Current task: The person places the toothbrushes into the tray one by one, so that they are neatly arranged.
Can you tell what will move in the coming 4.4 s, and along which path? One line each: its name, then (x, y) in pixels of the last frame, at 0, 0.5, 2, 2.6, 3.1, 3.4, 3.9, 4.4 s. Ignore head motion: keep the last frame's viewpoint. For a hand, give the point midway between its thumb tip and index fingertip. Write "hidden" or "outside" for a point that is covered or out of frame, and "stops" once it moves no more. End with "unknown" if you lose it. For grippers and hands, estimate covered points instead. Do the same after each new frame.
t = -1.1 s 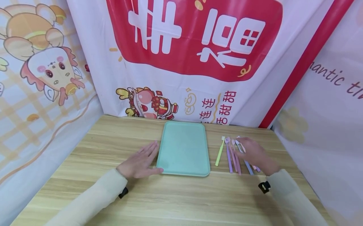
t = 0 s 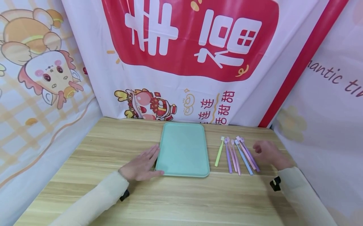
purple toothbrush: (250, 155) (250, 155) (251, 155) (253, 154) (254, 152) (254, 151) (247, 144) (234, 143)
right hand: (249, 153) (250, 157) (248, 159) (250, 158) (252, 157) (251, 155) (244, 149) (232, 148)

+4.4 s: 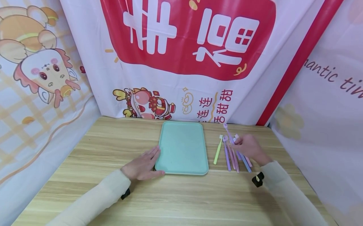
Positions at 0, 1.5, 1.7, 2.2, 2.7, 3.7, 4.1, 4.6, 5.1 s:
purple toothbrush: (233, 141) (190, 145) (184, 145) (171, 144) (168, 143) (166, 147) stops
right hand: (230, 146) (187, 149) (180, 149) (167, 150) (163, 149) stops

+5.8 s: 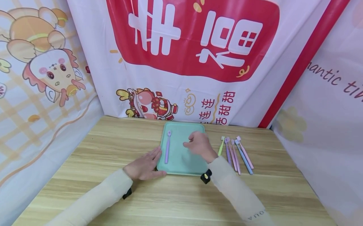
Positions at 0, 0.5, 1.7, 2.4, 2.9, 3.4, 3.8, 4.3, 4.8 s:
light pink toothbrush: (246, 153) (246, 153) (246, 153) (245, 154) (245, 153) (246, 153) (246, 152) (246, 149) (241, 147)
right hand: (183, 143) (208, 141) (243, 148) (243, 153) (242, 155) (243, 154) (243, 154) (243, 152) (238, 148)

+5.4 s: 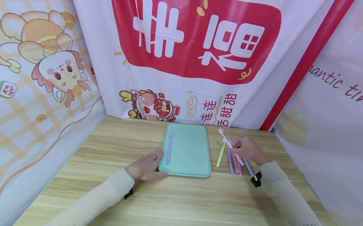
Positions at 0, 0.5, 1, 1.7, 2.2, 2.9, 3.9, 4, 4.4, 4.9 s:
light pink toothbrush: (231, 148) (219, 147) (206, 146) (189, 144) (181, 144) (176, 146) stops
right hand: (229, 149) (216, 149) (202, 147) (188, 146) (179, 146) (175, 148) stops

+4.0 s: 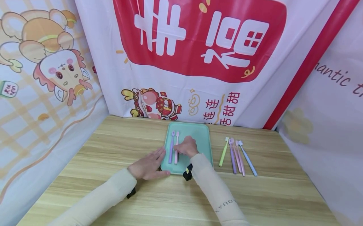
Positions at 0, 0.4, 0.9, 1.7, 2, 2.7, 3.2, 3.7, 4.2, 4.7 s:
right hand: (175, 148) (175, 147) (175, 147) (186, 146) (197, 144) (230, 144) (247, 149) (248, 154) (247, 159) (247, 161)

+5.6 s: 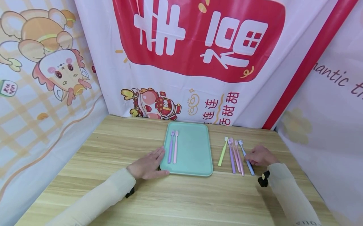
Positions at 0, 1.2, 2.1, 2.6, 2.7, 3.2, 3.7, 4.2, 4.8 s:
light blue toothbrush: (247, 158) (247, 156) (241, 150) (231, 148) (229, 147) (215, 147) (201, 145) (190, 144) (185, 144)
right hand: (245, 160) (245, 158) (239, 151) (230, 148) (228, 148) (214, 149) (199, 147) (188, 145) (183, 146)

